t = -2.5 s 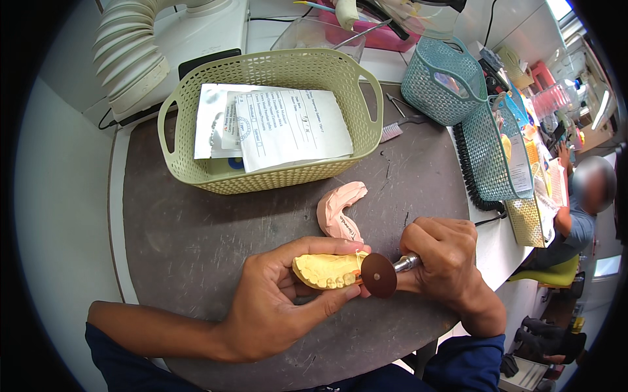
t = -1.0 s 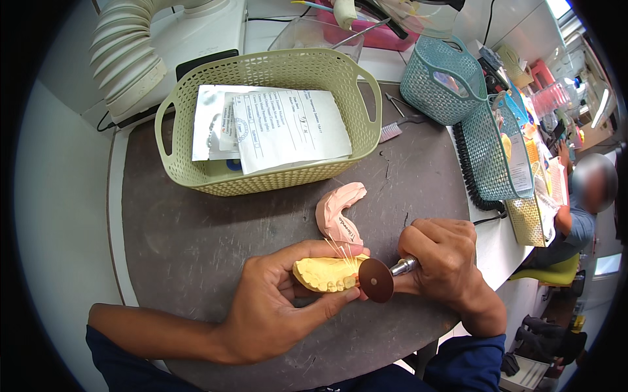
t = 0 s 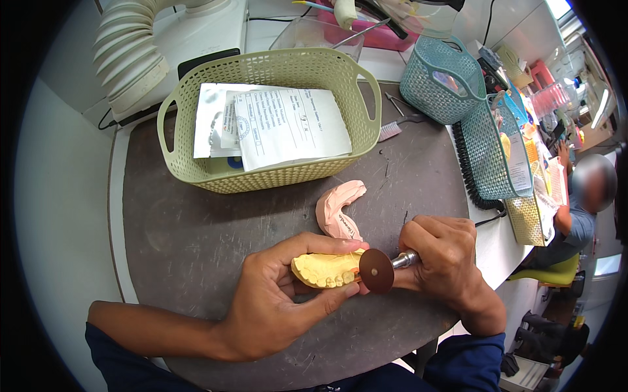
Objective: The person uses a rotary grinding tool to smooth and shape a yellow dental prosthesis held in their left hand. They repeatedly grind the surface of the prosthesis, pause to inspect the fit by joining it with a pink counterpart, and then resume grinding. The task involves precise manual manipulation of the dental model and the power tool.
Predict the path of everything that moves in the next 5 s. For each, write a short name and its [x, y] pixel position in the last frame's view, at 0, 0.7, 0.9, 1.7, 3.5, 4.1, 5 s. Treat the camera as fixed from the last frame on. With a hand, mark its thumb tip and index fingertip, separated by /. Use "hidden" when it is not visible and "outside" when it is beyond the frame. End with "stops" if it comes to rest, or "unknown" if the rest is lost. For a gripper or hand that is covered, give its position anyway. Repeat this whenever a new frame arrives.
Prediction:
yellow dental model: [326, 269] [332, 263] [329, 263] [335, 278] stops
left hand: [354, 293]/[358, 249] [359, 289]/[361, 243] [354, 288]/[357, 244] [348, 310]/[357, 236] [350, 308]/[361, 239] [349, 312]/[363, 241] [354, 312]/[367, 242]

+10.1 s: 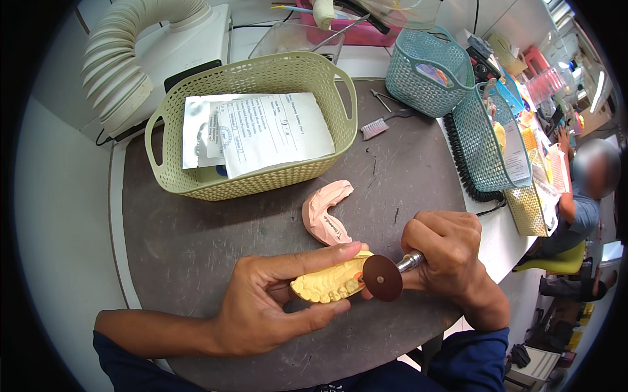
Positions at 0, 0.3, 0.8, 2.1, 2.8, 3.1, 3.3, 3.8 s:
yellow dental model: [329, 280] [329, 281] [327, 261] [300, 227] [319, 242] stops
pink dental model: [317, 210] [317, 210] [317, 210] [358, 224] [360, 239] [357, 239] [360, 241] [356, 237]
rotary grinding handpiece with disc: [410, 262] [408, 262] [434, 174] [413, 151] stops
left hand: [343, 313]/[356, 245] [343, 312]/[353, 247] [332, 277]/[347, 238] [286, 243]/[305, 182] [316, 256]/[319, 208] [322, 261]/[323, 212] [325, 265]/[324, 208] [324, 257]/[315, 182]
right hand: [365, 281]/[422, 253] [366, 280]/[421, 253] [421, 191]/[434, 171] [359, 256]/[365, 177] [349, 293]/[361, 187] [348, 295]/[358, 186] [347, 297]/[361, 184] [354, 277]/[364, 172]

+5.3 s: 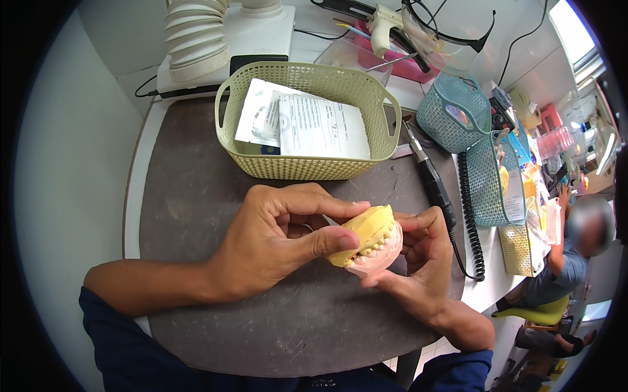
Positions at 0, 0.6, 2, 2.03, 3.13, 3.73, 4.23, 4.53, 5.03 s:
yellow dental model: [363, 231] [361, 229] [338, 269] [338, 270] [346, 254] [343, 262] [343, 268] stops
pink dental model: [380, 256] [384, 244] [365, 239] [365, 238] [380, 202] stops
rotary grinding handpiece with disc: [429, 176] [429, 176] [429, 176] [429, 176] [454, 169] [414, 271] [412, 273] stops
left hand: [356, 244]/[362, 208] [356, 242]/[353, 206] [349, 288]/[335, 230] [348, 288]/[335, 231] [344, 285]/[345, 227] [349, 297]/[347, 247] [351, 302]/[349, 252] [350, 304]/[350, 255] [349, 309]/[352, 259]
right hand: [358, 283]/[397, 226] [364, 278]/[394, 211] [387, 264]/[359, 194] [387, 264]/[358, 194] [449, 183]/[454, 165] [367, 282]/[423, 263] stops

